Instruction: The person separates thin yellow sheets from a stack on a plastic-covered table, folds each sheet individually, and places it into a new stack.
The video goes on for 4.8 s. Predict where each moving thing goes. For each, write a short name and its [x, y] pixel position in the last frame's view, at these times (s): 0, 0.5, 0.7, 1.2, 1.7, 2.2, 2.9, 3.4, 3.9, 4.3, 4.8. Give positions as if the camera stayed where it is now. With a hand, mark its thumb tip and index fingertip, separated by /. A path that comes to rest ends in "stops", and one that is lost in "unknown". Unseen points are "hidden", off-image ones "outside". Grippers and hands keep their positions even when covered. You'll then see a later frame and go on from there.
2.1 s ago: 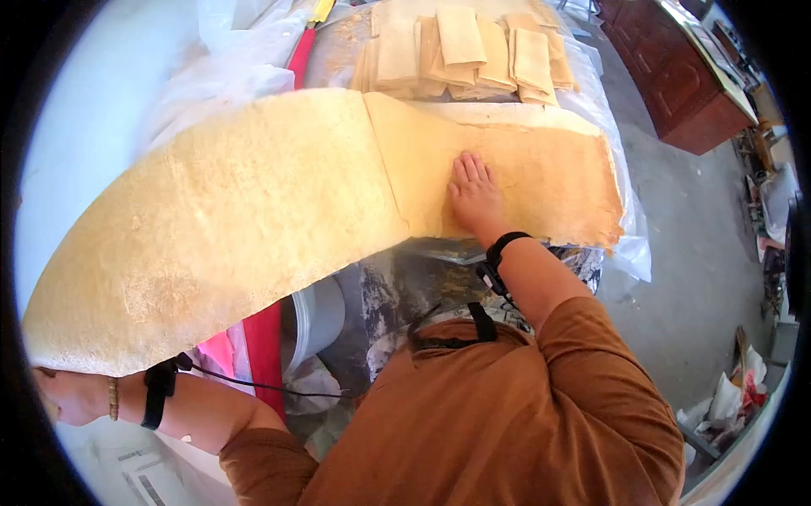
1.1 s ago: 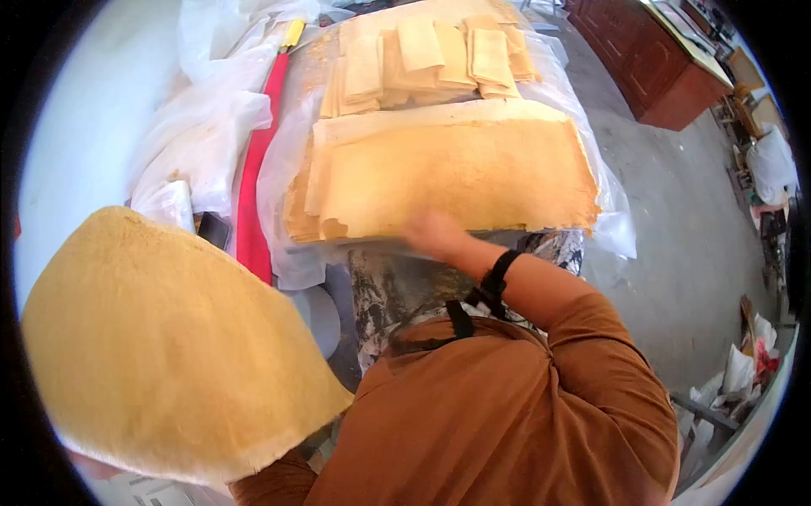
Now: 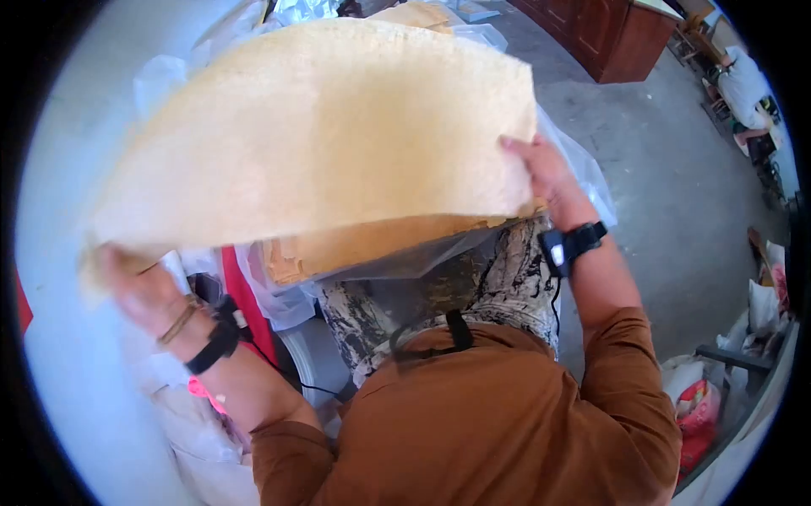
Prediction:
pale yellow thin sheet: [323, 139] [402, 189] [400, 189] [409, 185] [405, 189] [425, 177] stops
left hand: [105, 252]/[103, 235] [296, 247]/[296, 246] [284, 250]/[270, 242] [327, 261]/[323, 240] [475, 229]/[477, 203] [509, 216]/[512, 188] [512, 218]/[513, 190] [507, 211]/[508, 199] [487, 192]/[485, 191] [513, 208]/[506, 192] [507, 202]/[505, 204]
right hand: [502, 140]/[501, 132] [532, 161]/[539, 160] [535, 158]/[541, 160] [532, 191]/[532, 192] [537, 179]/[509, 183] [519, 208]/[514, 190] [521, 209]/[515, 199] [516, 211]/[514, 212] [525, 210]/[523, 210] [513, 214]/[514, 216] [518, 203]/[516, 207]

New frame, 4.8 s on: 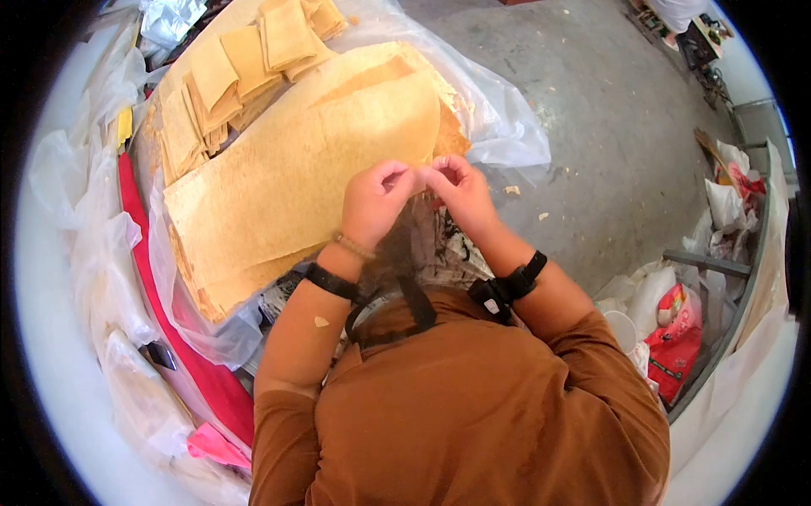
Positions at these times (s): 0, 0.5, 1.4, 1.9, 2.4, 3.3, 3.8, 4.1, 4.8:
pale yellow thin sheet: [304, 173] [301, 180] [284, 181] [275, 184] [301, 165] [267, 191] [232, 216] [192, 248] [179, 285]
pale yellow thin sheet: hidden hidden [425, 163] [396, 145] [386, 113] [382, 131] [362, 135] [347, 144] [314, 167]
left hand: [411, 174]/[410, 175] [393, 161]/[391, 165] [392, 191]/[381, 194] [355, 156]/[348, 153] [301, 168]/[305, 167] [212, 196]/[213, 187] [178, 216]/[179, 206] [106, 298]/[106, 291] [99, 343]/[98, 335]
right hand: [426, 170]/[425, 174] [436, 172]/[432, 172] [419, 129]/[427, 132] [398, 125]/[412, 134] [399, 73]/[403, 55] [356, 136]/[359, 108] [311, 165]/[314, 136] unknown

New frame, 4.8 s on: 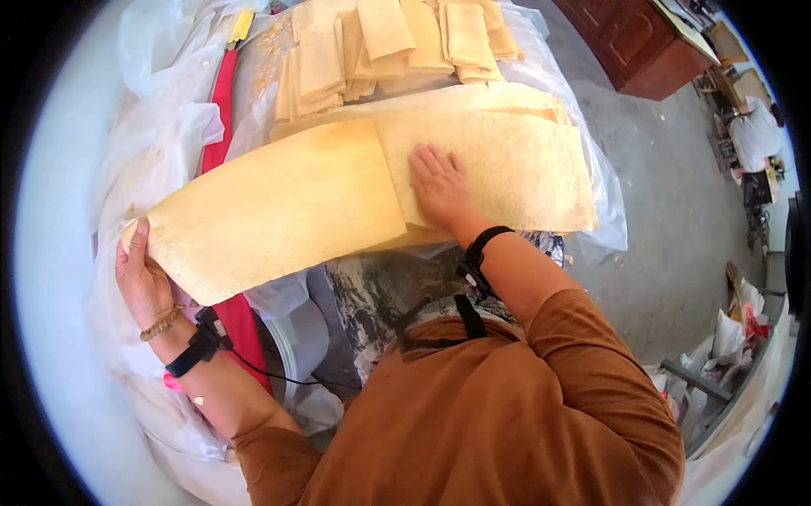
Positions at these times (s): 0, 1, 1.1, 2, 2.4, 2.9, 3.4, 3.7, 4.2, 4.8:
pale yellow thin sheet: [279, 209] [189, 272] [180, 281] [475, 214] [454, 220] [452, 217] [443, 194] [400, 182] [369, 184] [374, 185]
pale yellow thin sheet: [479, 171] [417, 168] [407, 168] [352, 172] stops
left hand: [137, 223]/[139, 212] [71, 381]/[61, 389] [71, 392]/[61, 402] [613, 254]/[618, 224] [321, 258]/[302, 252] [317, 252]/[317, 251] [280, 235]/[280, 231] [293, 233]/[294, 227] [290, 242]/[295, 236] [359, 271]/[366, 261]
right hand: [420, 178]/[417, 155] [417, 182]/[412, 156] [418, 182]/[414, 157] [531, 206]/[506, 195] [579, 225]/[551, 213] [574, 248]/[593, 232] [575, 220]/[566, 216] [499, 182]/[493, 168] [333, 233]/[318, 213] [383, 240]/[374, 237]

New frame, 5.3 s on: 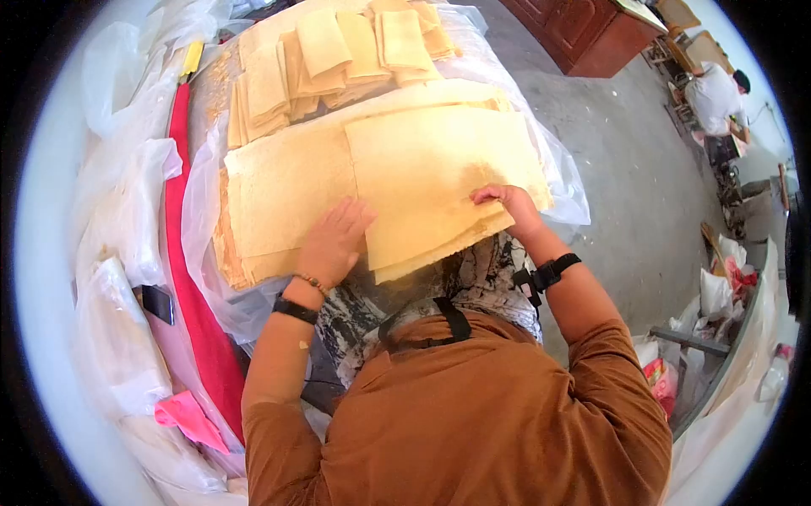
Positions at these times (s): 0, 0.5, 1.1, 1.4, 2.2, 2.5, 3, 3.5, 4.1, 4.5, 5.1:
pale yellow thin sheet: [431, 190] [425, 161] [430, 148] [419, 159] [407, 176] [397, 177] [393, 184] [259, 63] [269, 75] stops
pale yellow thin sheet: [298, 196] [298, 196] [298, 196] [298, 196] [298, 196] [298, 196] [298, 196] [298, 196] [298, 196] [298, 196] [394, 160]
left hand: [352, 243]/[371, 214] [371, 183]/[363, 192] [409, 208]/[414, 176] [371, 206]/[371, 195] [358, 180]/[346, 188] [356, 183]/[344, 189] [368, 180]/[363, 175] [236, 92]/[241, 98] [397, 254]/[406, 215] [392, 232]/[397, 213] [385, 230]/[391, 222]
right hand: [484, 210]/[477, 201] [474, 165]/[485, 149] [447, 197]/[443, 170] [466, 186]/[466, 175] [454, 153]/[466, 143] [403, 192]/[402, 162] [420, 184]/[415, 154] [538, 246]/[536, 233] [495, 269]/[488, 259] [497, 270]/[491, 264] [499, 200]/[487, 213]

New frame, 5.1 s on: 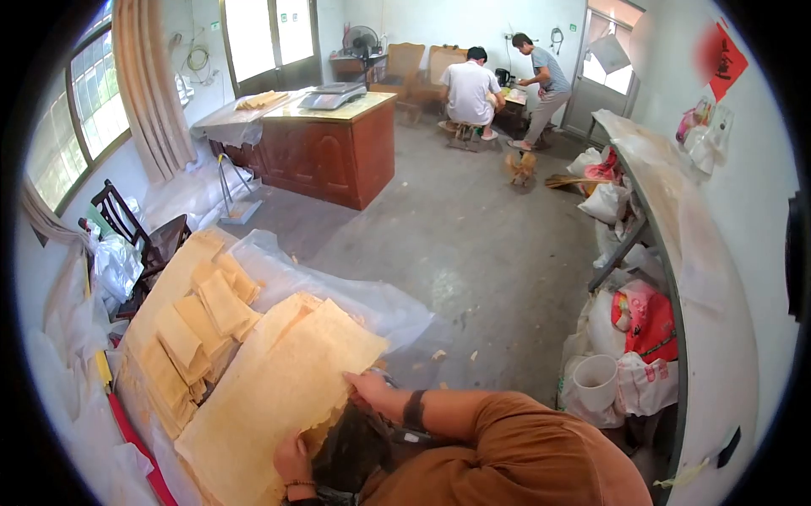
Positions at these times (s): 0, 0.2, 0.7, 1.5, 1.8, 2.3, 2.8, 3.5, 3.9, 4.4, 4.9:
pale yellow thin sheet: [276, 392] [264, 398] [262, 408] [274, 403] [273, 398] [247, 398] [222, 453] [237, 446] [250, 435] [253, 432] [276, 403]
left hand: [298, 442]/[298, 435] [295, 431]/[294, 432] [286, 419]/[284, 422] [300, 446]/[285, 430] [344, 395]/[327, 377] [255, 408]/[262, 407] [252, 477]/[253, 477] [268, 487]/[281, 489] [265, 483]/[271, 488] [283, 474]/[290, 475] [272, 452]/[265, 443]
right hand: [344, 373]/[347, 385] [338, 360]/[339, 377] [324, 410]/[321, 416] [354, 374]/[348, 371] [364, 386]/[356, 388] [347, 396]/[340, 397] [268, 418]/[275, 414] [287, 383]/[282, 364] [319, 449]/[298, 443] [323, 450]/[299, 443] [344, 389]/[339, 383]

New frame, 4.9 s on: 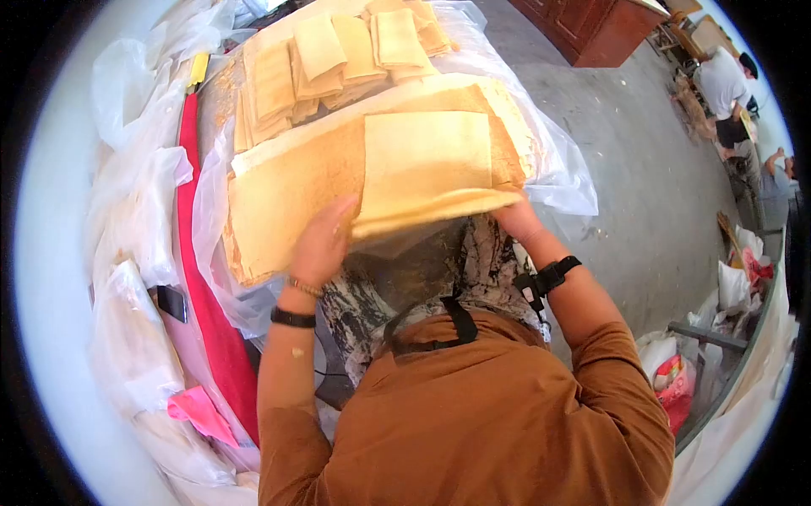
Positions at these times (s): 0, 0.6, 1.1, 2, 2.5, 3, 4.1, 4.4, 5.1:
pale yellow thin sheet: [427, 171] [430, 155] [432, 150] [406, 169] [399, 176] [263, 64] [270, 86] stops
darker orange-yellow sheet: [310, 190] [310, 190] [310, 190] [310, 190] [310, 190] [310, 190] [361, 195] [360, 185] [368, 179]
left hand: [352, 221]/[353, 206] [380, 177]/[368, 190] [410, 195]/[415, 169] [358, 169]/[348, 182] [376, 173]/[372, 167] [243, 95]/[245, 99] [280, 282]/[290, 283] [268, 250]/[275, 251] [291, 250]/[296, 253]
right hand: [481, 206]/[479, 195] [472, 180]/[481, 149] [479, 192]/[469, 172] [419, 173]/[421, 146] [425, 180]/[421, 152] [492, 197]/[488, 184] [483, 237]/[475, 232] [464, 234]/[458, 232] [477, 205]/[467, 209]

